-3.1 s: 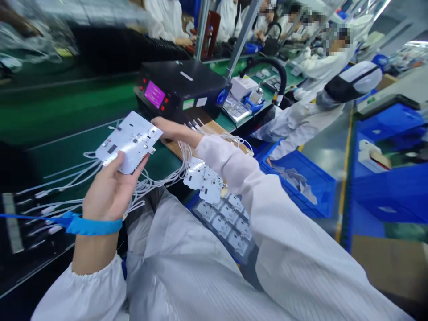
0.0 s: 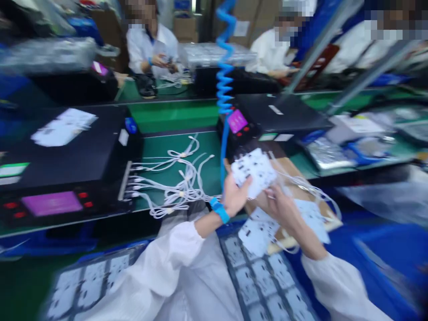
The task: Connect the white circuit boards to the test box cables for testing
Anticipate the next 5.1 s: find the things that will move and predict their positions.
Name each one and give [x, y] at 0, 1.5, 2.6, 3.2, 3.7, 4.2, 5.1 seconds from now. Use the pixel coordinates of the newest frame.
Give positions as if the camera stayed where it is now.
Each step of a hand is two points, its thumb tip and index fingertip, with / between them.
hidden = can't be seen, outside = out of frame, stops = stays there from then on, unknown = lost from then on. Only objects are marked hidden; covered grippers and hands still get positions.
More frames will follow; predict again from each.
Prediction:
stack of white circuit boards: [253, 171] [269, 199] [265, 188] [259, 178] [274, 186] [270, 197] hidden
white circuit board: [257, 232] [270, 212] hidden hidden hidden hidden hidden
white circuit board: [310, 220] [310, 220] [310, 220] [310, 220] [314, 223] [278, 213] hidden
left hand: [257, 176]/[248, 166] [272, 193]/[271, 185] [268, 187]/[257, 175] [261, 179]/[248, 166] [273, 186]/[263, 176] [271, 193]/[265, 180] unknown
right hand: [265, 194]/[263, 188] [282, 194]/[282, 202] [277, 213]/[272, 211] [266, 233]/[264, 207] [302, 211]/[304, 214] [283, 193]/[283, 201] [285, 212]/[292, 221]

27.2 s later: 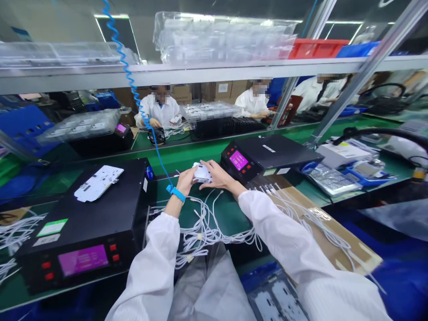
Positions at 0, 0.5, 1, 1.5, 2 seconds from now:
second stack of white circuit boards: [202, 174] [182, 181] [181, 186] [189, 185] [194, 186]
white test cable: [214, 205] [213, 208] [212, 210] [212, 213] [210, 215]
left hand: [199, 166]/[200, 169] [184, 183]/[183, 180] [181, 187]/[180, 182] [189, 187]/[187, 181] [194, 189]/[192, 182]
right hand: [200, 190]/[200, 162] [214, 191]/[222, 194] unknown

